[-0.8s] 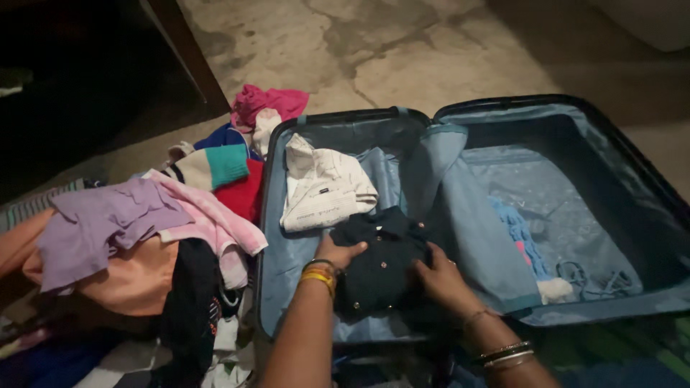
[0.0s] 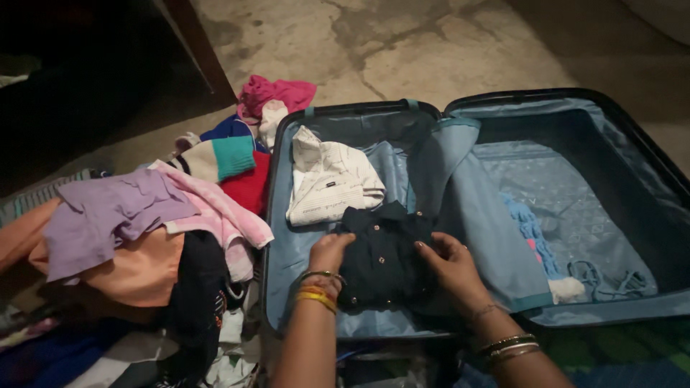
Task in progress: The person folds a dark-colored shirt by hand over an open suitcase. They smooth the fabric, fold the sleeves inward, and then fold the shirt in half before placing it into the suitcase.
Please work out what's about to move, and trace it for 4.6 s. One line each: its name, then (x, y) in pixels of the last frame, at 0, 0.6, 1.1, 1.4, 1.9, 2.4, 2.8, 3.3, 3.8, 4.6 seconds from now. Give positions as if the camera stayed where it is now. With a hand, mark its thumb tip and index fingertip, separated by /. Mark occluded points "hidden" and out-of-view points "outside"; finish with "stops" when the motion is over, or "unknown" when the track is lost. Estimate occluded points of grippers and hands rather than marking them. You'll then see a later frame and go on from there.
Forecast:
dark button-up shirt: (384, 259) (386, 261) (384, 264) (384, 262) (382, 253) (394, 256) (389, 252) (401, 256) (386, 262) (382, 261)
left hand: (352, 232)/(349, 239) (344, 234)/(348, 226) (340, 241)/(329, 243) (337, 239)/(330, 231) (332, 236)/(326, 228) (377, 227)/(358, 225) (370, 246)/(343, 239) (396, 211)/(388, 217) (365, 249)/(334, 259) (351, 261)/(331, 245)
right hand: (423, 246)/(428, 236) (423, 243)/(431, 214) (424, 249)/(433, 236) (438, 232)/(432, 227) (426, 235)/(423, 223) (412, 249)/(418, 235) (414, 254)/(408, 249) (429, 239)/(418, 245) (411, 248)/(415, 261) (414, 242)/(417, 251)

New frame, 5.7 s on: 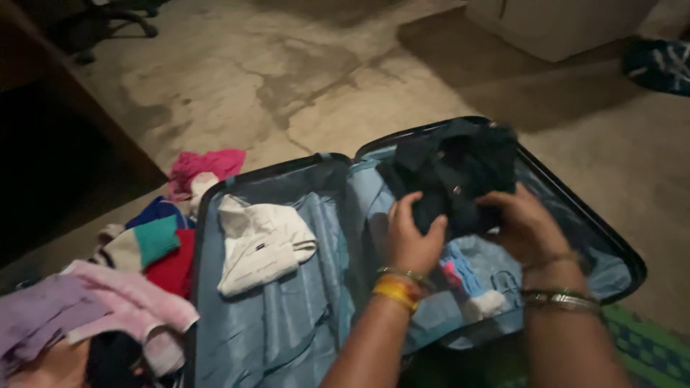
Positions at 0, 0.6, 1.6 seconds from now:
dark button-up shirt: (455, 176) (462, 189) (452, 172)
left hand: (442, 217)/(419, 194) (469, 243)/(460, 226) (466, 232)/(448, 196)
right hand: (484, 199)/(485, 182) (470, 228)/(478, 200) (463, 202)/(474, 183)

